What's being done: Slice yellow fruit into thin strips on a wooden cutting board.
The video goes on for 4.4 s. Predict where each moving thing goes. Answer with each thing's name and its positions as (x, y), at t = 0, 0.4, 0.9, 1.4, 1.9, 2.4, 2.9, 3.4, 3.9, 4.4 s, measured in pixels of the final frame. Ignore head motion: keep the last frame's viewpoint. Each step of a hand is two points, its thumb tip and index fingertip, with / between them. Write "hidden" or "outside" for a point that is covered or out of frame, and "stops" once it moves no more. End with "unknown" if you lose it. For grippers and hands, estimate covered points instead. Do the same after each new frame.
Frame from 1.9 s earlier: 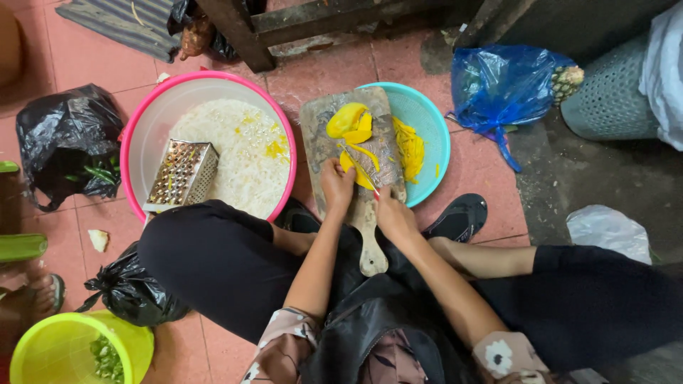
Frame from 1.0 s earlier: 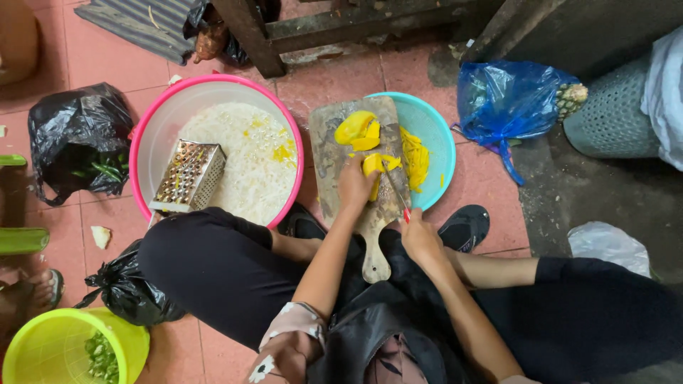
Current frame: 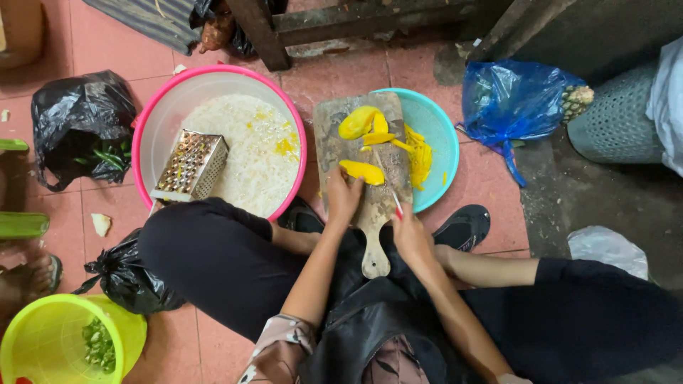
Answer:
red-handled knife: (394, 195) (404, 198) (398, 197) (384, 195) (378, 188) (381, 199) (380, 196) (391, 195) (368, 182) (388, 195)
left hand: (364, 180)/(345, 170) (369, 178)/(348, 149) (371, 176)/(361, 152) (361, 171)/(345, 159) stops
right hand: (394, 217)/(403, 211) (404, 220)/(412, 198) (397, 230)/(401, 202) (388, 225)/(384, 197) (383, 214)/(380, 187) (388, 229)/(382, 201) (390, 228)/(385, 199) (393, 223)/(391, 195) (385, 220)/(375, 189) (384, 216)/(375, 184)

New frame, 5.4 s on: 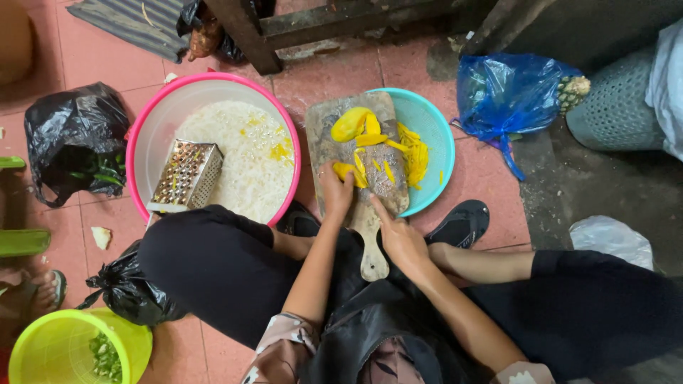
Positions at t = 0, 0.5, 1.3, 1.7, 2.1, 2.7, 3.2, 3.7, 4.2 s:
red-handled knife: (372, 195) (370, 190) (387, 197) (373, 191) (384, 204) (371, 192) (385, 203) (430, 184) (378, 200)
broad yellow mango slice: (349, 174) (349, 174) (352, 174) (352, 174) (353, 171) (353, 181) (355, 189) (358, 187) (359, 184)
left hand: (352, 175)/(339, 162) (352, 175)/(338, 163) (344, 170)/(339, 165) (347, 171)/(341, 164) (350, 171)/(343, 162) (358, 174)/(353, 169) (341, 175)/(334, 171) (359, 199)/(347, 174) (359, 187)/(349, 179)
right hand: (384, 225)/(374, 196) (387, 221)/(373, 192) (393, 225)/(388, 195) (384, 223)/(375, 193) (389, 228)/(387, 200) (380, 222)/(373, 193) (389, 213)/(385, 187) (425, 202)/(430, 172) (387, 232)/(381, 202)

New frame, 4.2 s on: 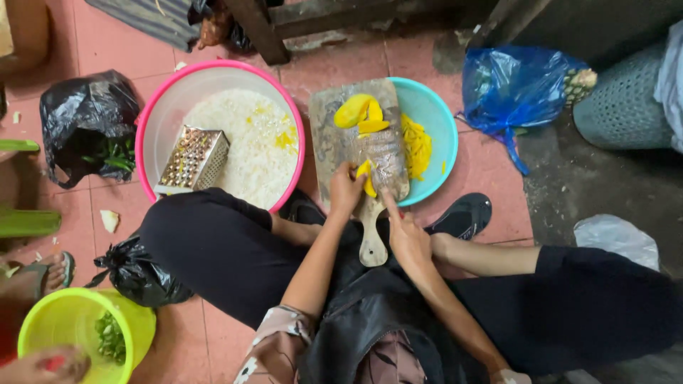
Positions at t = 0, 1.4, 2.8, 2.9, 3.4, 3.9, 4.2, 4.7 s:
red-handled knife: (384, 192) (377, 189) (371, 180) (374, 180) (385, 200) (367, 180) (391, 206) (371, 190)
left hand: (365, 179)/(356, 172) (366, 179)/(359, 169) (371, 191)/(361, 171) stops
right hand: (393, 224)/(387, 194) (388, 223)/(379, 189) (382, 207)/(373, 177) (387, 210)/(375, 179) (400, 234)/(390, 203) (386, 212)/(370, 181) (411, 243)/(395, 208) (393, 220)/(375, 190)

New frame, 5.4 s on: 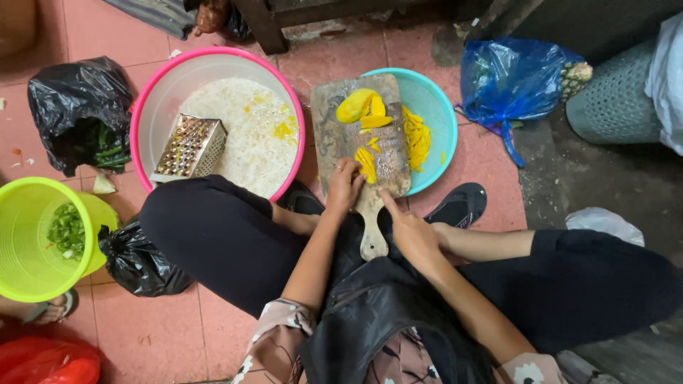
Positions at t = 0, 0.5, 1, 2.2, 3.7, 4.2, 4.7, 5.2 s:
red-handled knife: (381, 190) (374, 179) (380, 191) (390, 186) (364, 200) (414, 167) (384, 170) (405, 166)
narrow yellow mango slice: (376, 122) (376, 122) (376, 122) (376, 122) (376, 122) (379, 125) (343, 135) (367, 150)
left hand: (366, 176)/(361, 167) (366, 177)/(361, 166) (337, 163)/(317, 154) (345, 163)/(333, 147) (331, 146)/(324, 137) (376, 137)/(377, 122) (343, 134)/(336, 124) (366, 151)/(361, 142)
right hand: (403, 221)/(387, 190) (389, 211)/(376, 177) (402, 226)/(386, 193) (400, 219)/(396, 188) (377, 227)/(371, 202) (412, 201)/(416, 171) (388, 198)/(387, 169) (404, 195)/(405, 168)

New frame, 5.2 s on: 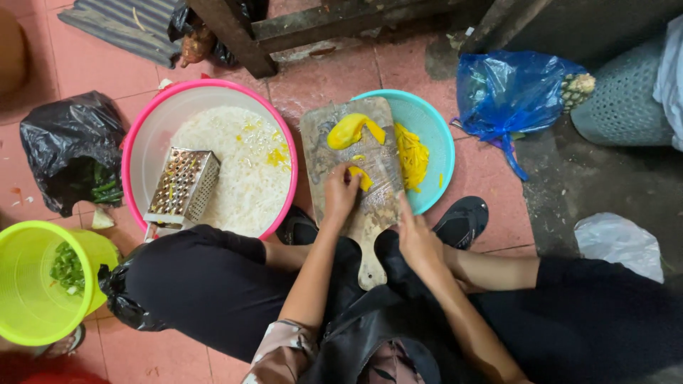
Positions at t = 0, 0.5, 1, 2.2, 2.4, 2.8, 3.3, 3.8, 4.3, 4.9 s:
red-handled knife: (400, 194) (371, 195) (378, 201) (415, 201) (405, 206) (386, 207) (379, 208) (377, 206) (391, 212) (390, 219)
narrow yellow mango slice: (361, 178) (358, 178) (358, 177) (364, 200) (362, 198) (364, 194) (366, 192) stops
left hand: (361, 178)/(355, 168) (358, 181)/(352, 168) (356, 179)/(348, 169) (353, 204)/(351, 204) (359, 207)/(350, 202) (365, 204)/(354, 194) (366, 196)/(357, 189) stops
right hand: (401, 224)/(400, 196) (387, 227)/(373, 195) (395, 233)/(381, 202) (410, 227)/(418, 194) (403, 242)/(404, 209) (393, 243)/(391, 214) (386, 240)/(383, 211) (391, 239)/(381, 210) (401, 251)/(395, 222) (398, 249)/(392, 218)

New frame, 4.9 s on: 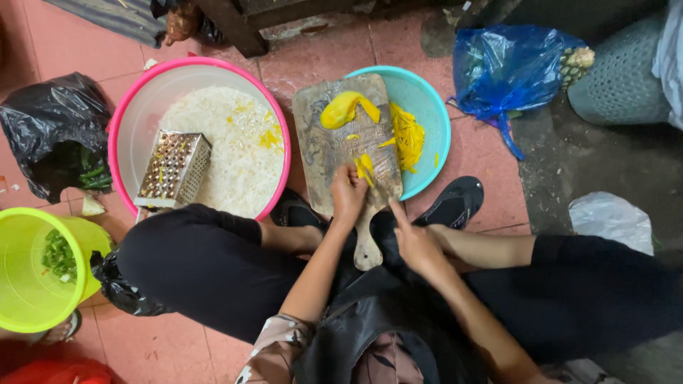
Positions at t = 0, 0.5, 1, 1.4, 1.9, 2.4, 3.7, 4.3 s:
red-handled knife: (390, 199) (375, 192) (389, 204) (374, 192) (370, 184) (377, 186) (429, 185) (382, 184)
narrow yellow mango slice: (364, 170) (360, 172) (360, 169) (361, 171) (346, 159) (346, 159) hidden hidden
large peeled mango piece: (339, 110) (339, 110) (339, 110) (339, 110) (339, 110) (339, 110) (336, 112) (354, 98)
left hand: (362, 180)/(356, 171) (363, 183)/(359, 173) (360, 181)/(357, 172) (359, 179)/(358, 171) (340, 166)/(334, 159) (317, 160)/(305, 157) (376, 112)/(377, 109) (362, 105)/(355, 87)
right hand: (398, 230)/(392, 198) (389, 223)/(379, 193) (407, 238)/(398, 208) (388, 224)/(379, 196) (383, 207)/(370, 176) (386, 204)/(375, 173) (422, 201)/(436, 177) (384, 194)/(388, 177)

